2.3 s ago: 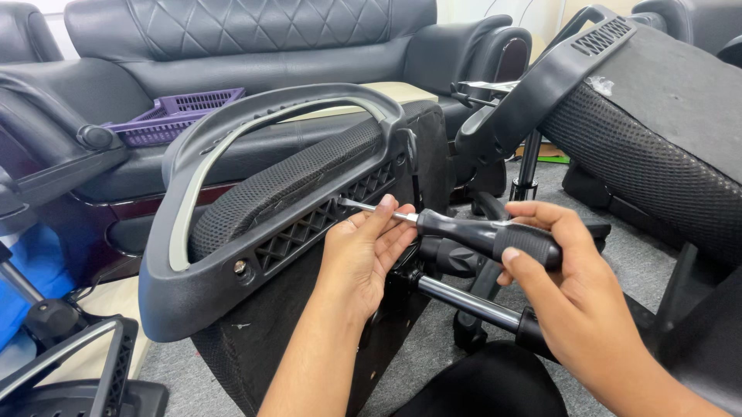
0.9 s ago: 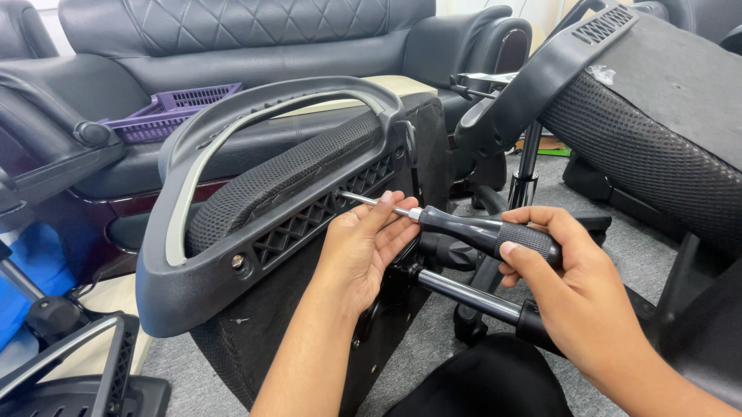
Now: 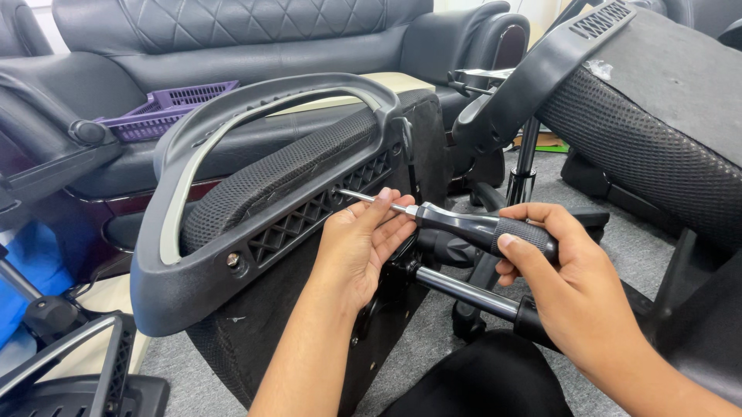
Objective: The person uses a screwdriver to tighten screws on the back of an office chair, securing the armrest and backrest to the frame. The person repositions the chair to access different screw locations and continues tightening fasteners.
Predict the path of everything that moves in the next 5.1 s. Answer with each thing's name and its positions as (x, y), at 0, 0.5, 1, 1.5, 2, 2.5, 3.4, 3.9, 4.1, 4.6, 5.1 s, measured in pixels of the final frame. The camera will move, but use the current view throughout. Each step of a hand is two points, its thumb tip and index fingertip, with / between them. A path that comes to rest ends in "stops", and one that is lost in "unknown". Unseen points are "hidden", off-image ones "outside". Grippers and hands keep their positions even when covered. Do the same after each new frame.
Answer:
black-handled screwdriver: (452, 224) (451, 224) (445, 224) (450, 204) (447, 219) (444, 230) (444, 221) (440, 206) (439, 206) (441, 235) (441, 217)
right hand: (508, 243)/(502, 223) (505, 237)/(500, 222) (521, 221)/(508, 257) (515, 202)/(517, 219) (527, 213)/(513, 260) (503, 228)/(493, 250) (470, 259)/(493, 216) (468, 228)/(487, 200) (453, 229)/(485, 206) (454, 228)/(465, 271) (473, 239)/(485, 222)

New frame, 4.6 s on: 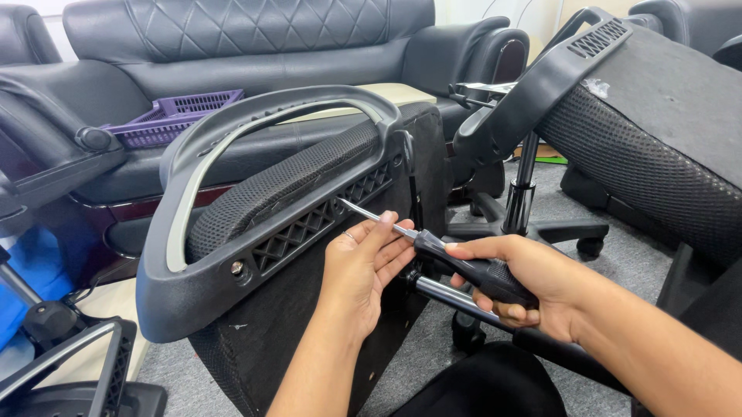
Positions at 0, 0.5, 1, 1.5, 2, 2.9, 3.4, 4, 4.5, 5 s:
black-handled screwdriver: (441, 250) (441, 233) (442, 235) (436, 237) (439, 257) (443, 248) (443, 246) (441, 243) (442, 214) (441, 229)
left hand: (387, 215)/(398, 221) (388, 212)/(397, 210) (387, 209)/(397, 211) (386, 213)/(396, 219) (389, 220)/(399, 229) (395, 216)/(402, 225) (398, 218)/(407, 227) (393, 215)/(403, 223) (399, 208)/(414, 212) (403, 207)/(415, 219)
right hand: (454, 244)/(464, 287) (473, 255)/(484, 238) (446, 272)/(468, 230) (437, 260)/(456, 230) (457, 251)/(452, 285) (458, 271)/(463, 268) (464, 273)/(474, 261) (456, 268)/(469, 252) (451, 219)/(467, 231) (462, 219)/(461, 246)

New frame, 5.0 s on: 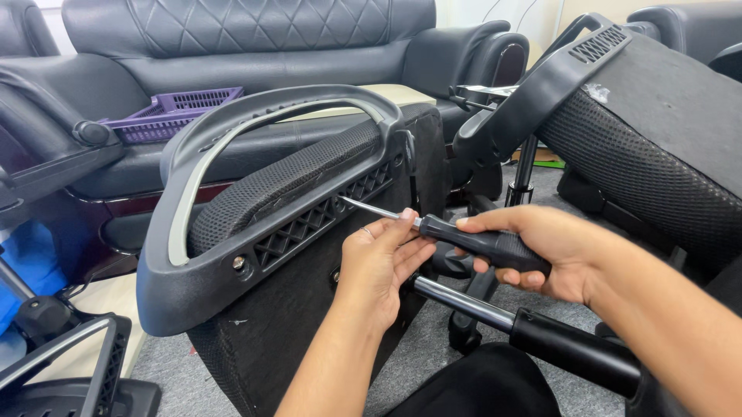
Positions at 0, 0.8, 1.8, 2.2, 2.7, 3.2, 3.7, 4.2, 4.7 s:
black-handled screwdriver: (445, 232) (442, 227) (450, 244) (448, 243) (445, 237) (441, 237) (437, 264) (440, 251) (438, 239)
left hand: (408, 210)/(419, 222) (398, 207)/(411, 220) (403, 216)/(417, 217) (403, 216)/(415, 217) (399, 212)/(411, 213) (395, 213)/(410, 216) (395, 222)/(408, 235) (395, 218)/(407, 223) (391, 210)/(404, 215)
right hand: (466, 222)/(464, 248) (453, 235)/(465, 214) (467, 262)/(469, 262) (465, 262)/(464, 262) (467, 262)/(475, 245) (439, 259)/(461, 239) (442, 255)/(444, 294) (456, 272)/(446, 264) (447, 259)/(461, 234)

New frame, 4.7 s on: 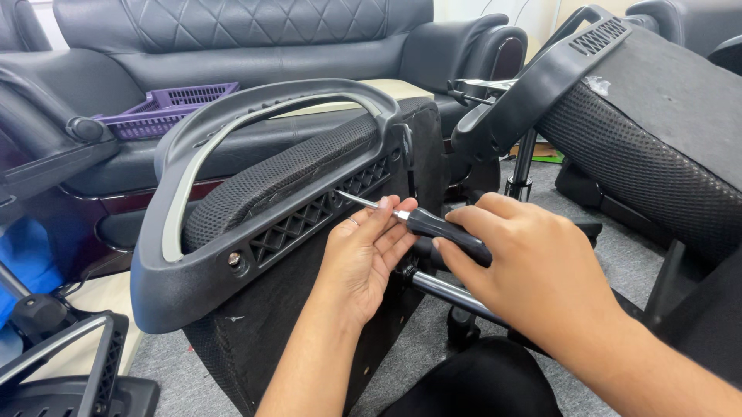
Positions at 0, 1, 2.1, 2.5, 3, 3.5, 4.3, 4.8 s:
black-handled screwdriver: (431, 227) (437, 243) (436, 237) (434, 234) (431, 249) (436, 242) (425, 230) (423, 225)
left hand: (383, 198)/(398, 203) (397, 219)/(404, 210) (394, 208)/(404, 212) (395, 209)/(405, 209) (387, 211)/(396, 218) (391, 206)/(403, 218) (388, 199)/(403, 214) (385, 198)/(400, 214)
right hand: (439, 246)/(454, 222) (458, 232)/(453, 251) (446, 251)/(440, 245) (444, 248)/(446, 223) (449, 237)/(447, 262) (451, 255)/(436, 256) (446, 241)/(464, 237) (427, 244)/(448, 224)

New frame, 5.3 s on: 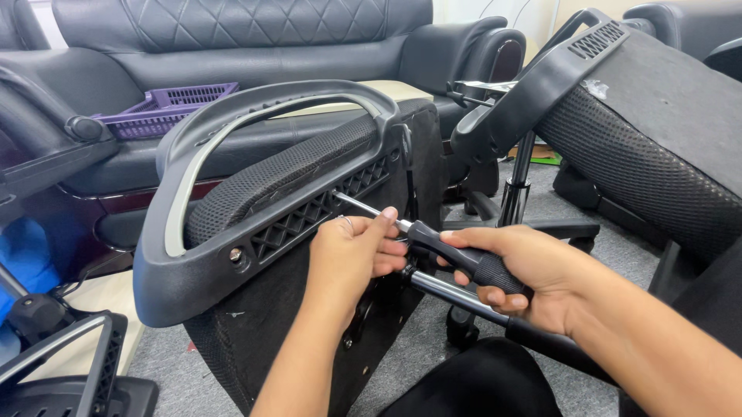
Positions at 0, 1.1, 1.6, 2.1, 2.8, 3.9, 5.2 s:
left hand: (393, 207)/(401, 232) (338, 229)/(316, 152) stops
right hand: (452, 233)/(447, 263) (451, 236)/(456, 256) (452, 232)/(456, 260) (453, 262)/(461, 257) (443, 241)/(464, 249) (426, 252)/(442, 233) (442, 254)/(444, 276)

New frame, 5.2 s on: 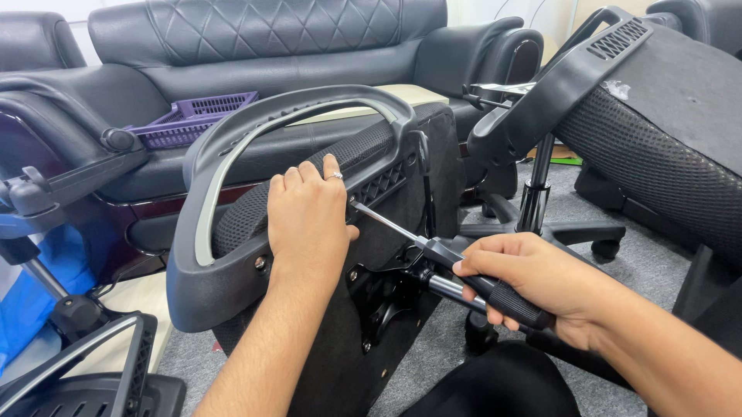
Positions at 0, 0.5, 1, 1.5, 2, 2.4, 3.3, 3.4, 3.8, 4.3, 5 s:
black-handled screwdriver: (448, 257) (447, 252) (445, 250) (449, 235) (445, 232) (444, 234) (446, 234) (444, 233) (442, 249) (446, 251) (409, 319)
left hand: (350, 234)/(323, 157) (349, 233)/(322, 154) (349, 232)/(319, 155) (350, 232)/(321, 155) (348, 231)/(321, 153) (369, 221)/(319, 151) (379, 220)/(320, 156) (378, 219)/(319, 157) (372, 223)/(317, 158) (374, 225)/(318, 154) (320, 352)/(314, 342)
right hand: (455, 259)/(459, 281) (453, 255)/(457, 279) (454, 254)/(455, 276) (454, 243)/(468, 262) (447, 242)/(460, 239) (449, 245)/(464, 248) (442, 245)/(458, 238) (440, 243)/(464, 253) (434, 235)/(442, 272) (445, 240)/(455, 277) (421, 317)/(432, 344)

